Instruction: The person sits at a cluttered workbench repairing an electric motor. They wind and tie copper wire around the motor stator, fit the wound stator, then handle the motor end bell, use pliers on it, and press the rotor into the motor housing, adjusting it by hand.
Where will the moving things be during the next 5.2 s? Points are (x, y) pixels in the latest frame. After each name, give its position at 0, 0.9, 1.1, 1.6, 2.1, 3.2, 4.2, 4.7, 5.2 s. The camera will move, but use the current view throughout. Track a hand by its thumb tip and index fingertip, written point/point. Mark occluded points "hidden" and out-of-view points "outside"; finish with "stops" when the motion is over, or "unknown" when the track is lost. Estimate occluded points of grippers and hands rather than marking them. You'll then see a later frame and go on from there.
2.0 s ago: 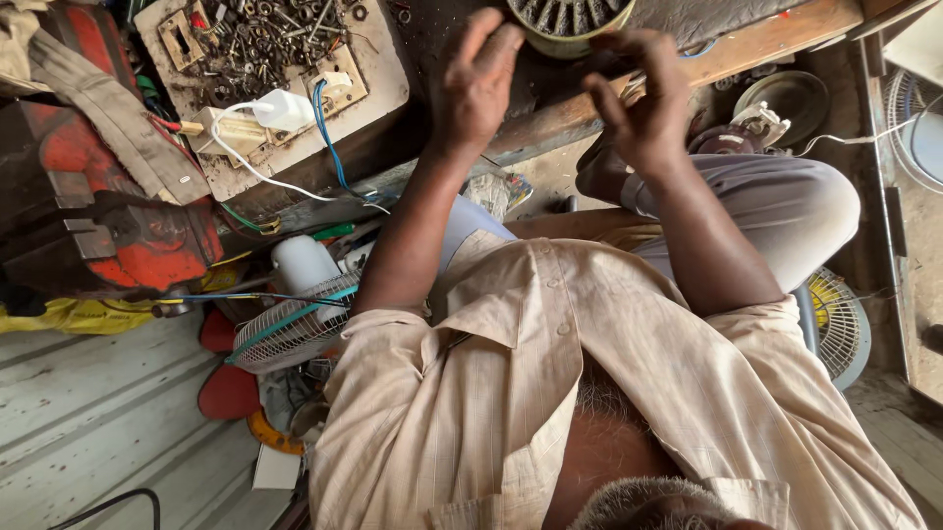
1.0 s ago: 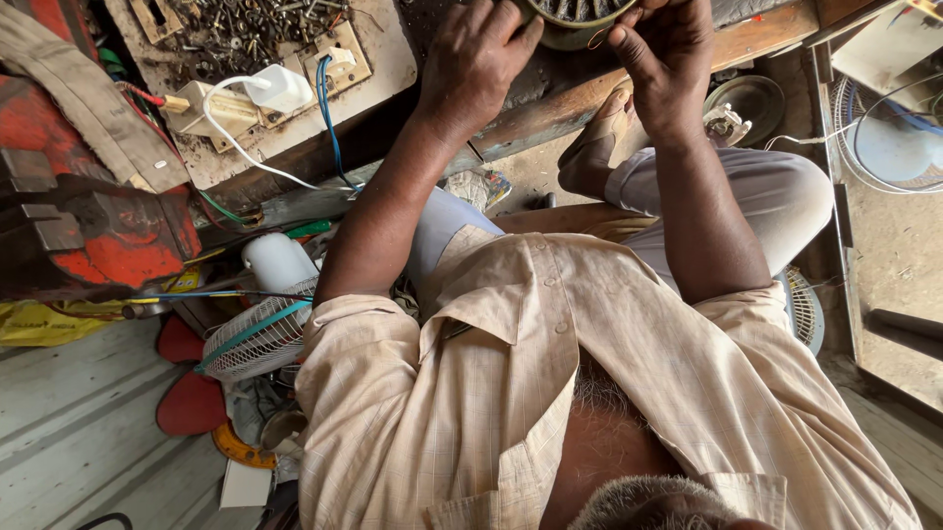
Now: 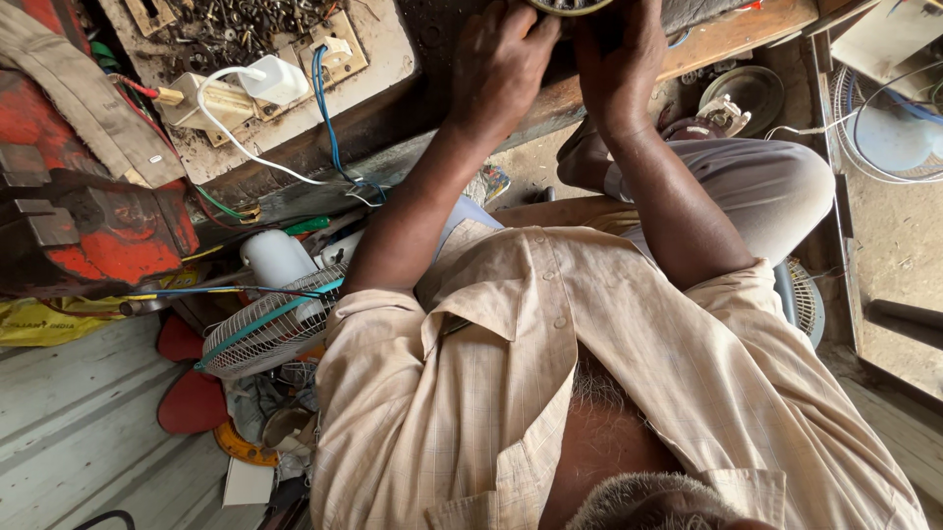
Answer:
ribbed spool of copper wire: (570, 4) (570, 22) (568, 23) (568, 23) (572, 22) (573, 32) outside outside outside
left hand: (555, 32)/(555, 10) (552, 28)/(540, 13) (552, 33)/(540, 17) (557, 37)/(544, 18) (567, 32)/(550, 36) (567, 40)/(558, 6) (526, 20)/(518, 10) unknown
right hand: (582, 14)/outside (595, 24)/(613, 14) (593, 24)/(612, 15) (598, 8)/(602, 14) (593, 12)/(598, 20) (591, 55)/(608, 31) (606, 4)/outside outside outside

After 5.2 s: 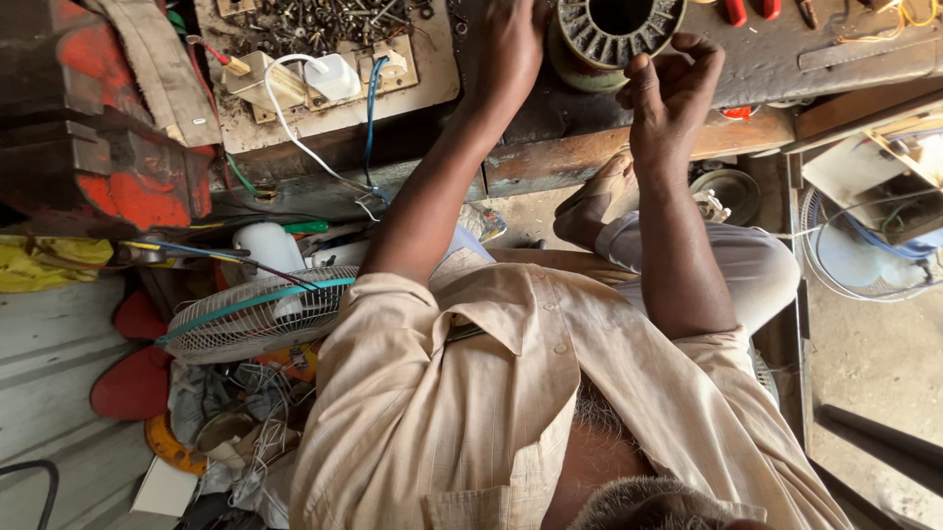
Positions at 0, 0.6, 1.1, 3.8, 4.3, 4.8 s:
ribbed spool of copper wire: (613, 29) (621, 27) (647, 15) hidden hidden hidden
right hand: (641, 56)/(675, 43) (652, 62)/(685, 46) (679, 54)/(689, 43) unknown

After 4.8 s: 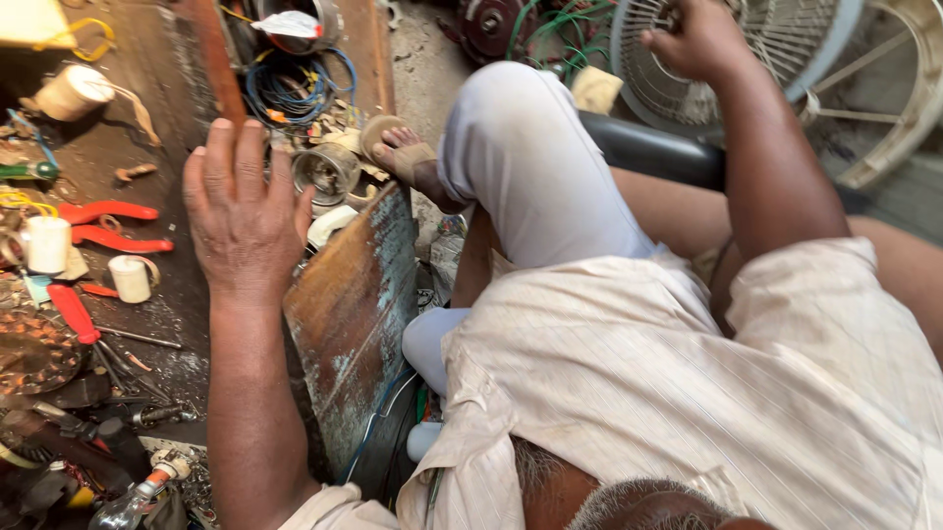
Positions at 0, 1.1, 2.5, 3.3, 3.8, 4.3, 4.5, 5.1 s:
maroon round motor housing: (494, 24) outside outside outside (214, 376) (224, 414) (230, 407) (212, 379)
left hand: (308, 194)/(278, 163) (325, 222)/(312, 200) (311, 209)/(313, 190) (368, 72)/(303, 32) (261, 377)/(233, 343) (283, 377)/(216, 419) (294, 368)/(222, 401) (282, 360)/(214, 389)
right hand: (624, 30)/(647, 7) (457, 29)/(459, 19) (426, 5)/(459, 23) outside (180, 310)/(222, 274) (185, 351)/(219, 322) (201, 346)/(234, 315) (201, 280)/(199, 261)

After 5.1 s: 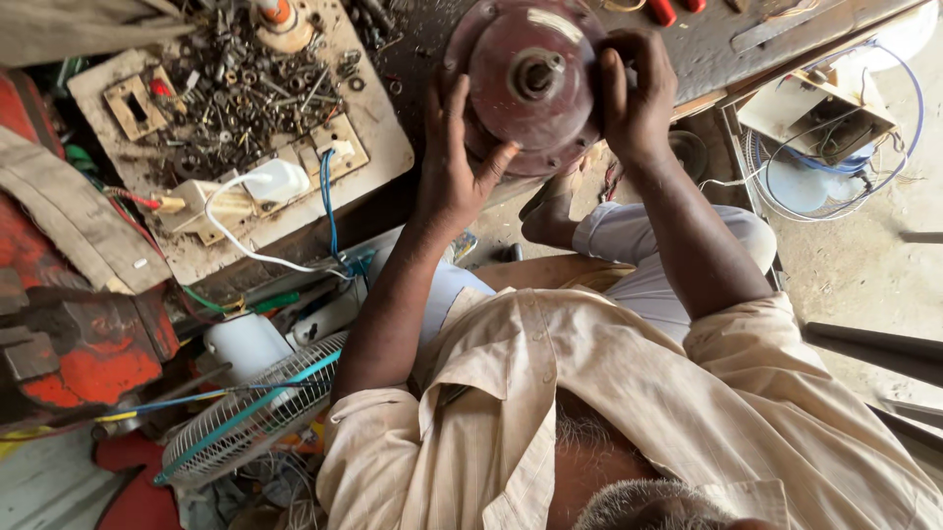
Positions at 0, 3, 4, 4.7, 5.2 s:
maroon round motor housing: (529, 82) (538, 112) (526, 138) (520, 126) (517, 71)
red-handled screwdriver: hidden hidden (576, 146) (540, 173) (539, 172)
left hand: (514, 146)/(457, 75) (488, 141)/(456, 84) (495, 162)/(513, 149) (496, 160)/(507, 152) (485, 153)/(500, 142)

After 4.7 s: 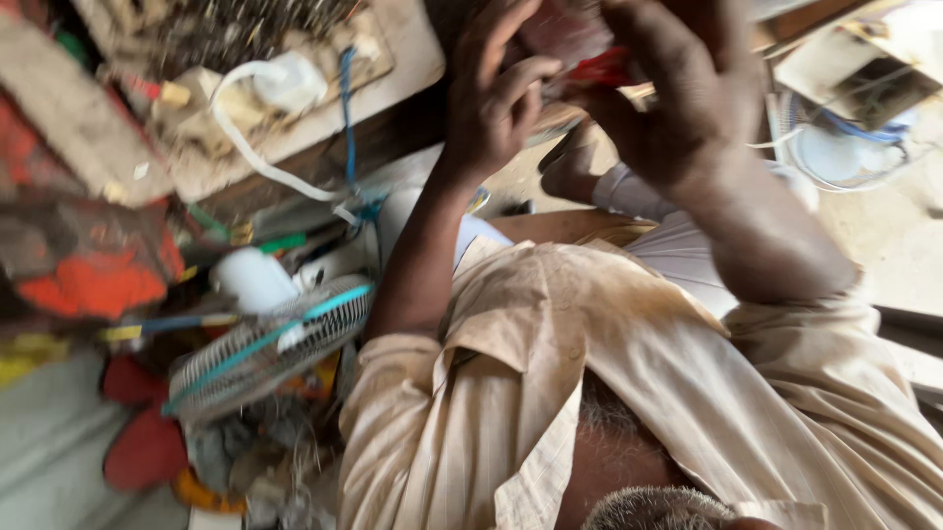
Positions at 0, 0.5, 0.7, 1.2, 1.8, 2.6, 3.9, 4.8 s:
maroon round motor housing: (563, 37) outside outside outside outside outside outside outside
red-handled screwdriver: (597, 69) (599, 63) (599, 61) (607, 48) (604, 53) (600, 58) (650, 42) hidden
left hand: (531, 78)/(546, 67) (521, 69)/(539, 56) (521, 66)/(540, 53) (519, 70)/(538, 55) (530, 94)/(520, 54) (537, 85)/(522, 69) (545, 71)/(532, 58) (531, 76)/(519, 72)
right hand: (582, 88)/(602, 1) (587, 60)/outside (581, 72)/outside (579, 69)/outside (577, 99)/(616, 15) (581, 76)/outside (649, 47)/outside unknown

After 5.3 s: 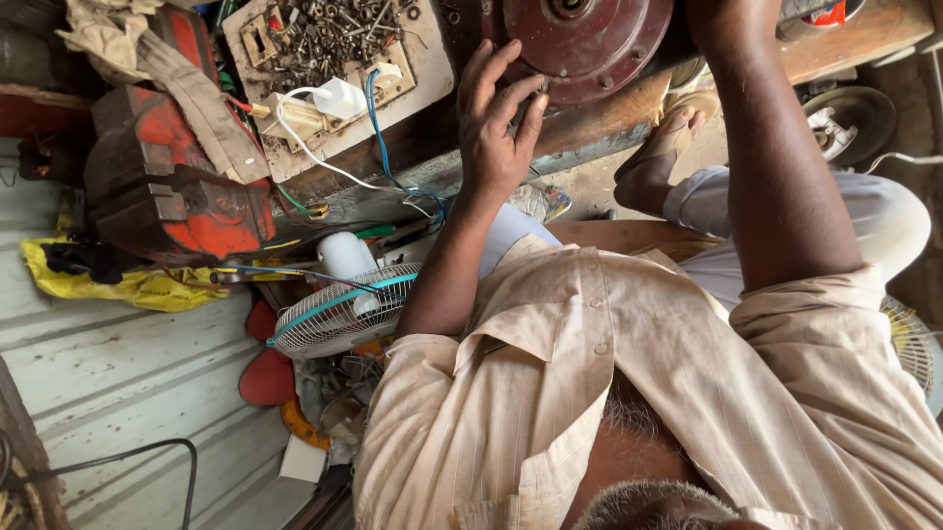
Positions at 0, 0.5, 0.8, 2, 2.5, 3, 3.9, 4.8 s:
maroon round motor housing: (578, 26) (590, 11) outside outside (565, 4) (558, 6) (588, 18) (607, 0)
left hand: (546, 100)/(539, 86) (557, 89)/(543, 79) (574, 70)/(548, 76) (566, 83)/(547, 86) (545, 93)/(537, 87) (542, 93)/(532, 90) (551, 86)/(534, 86) unknown

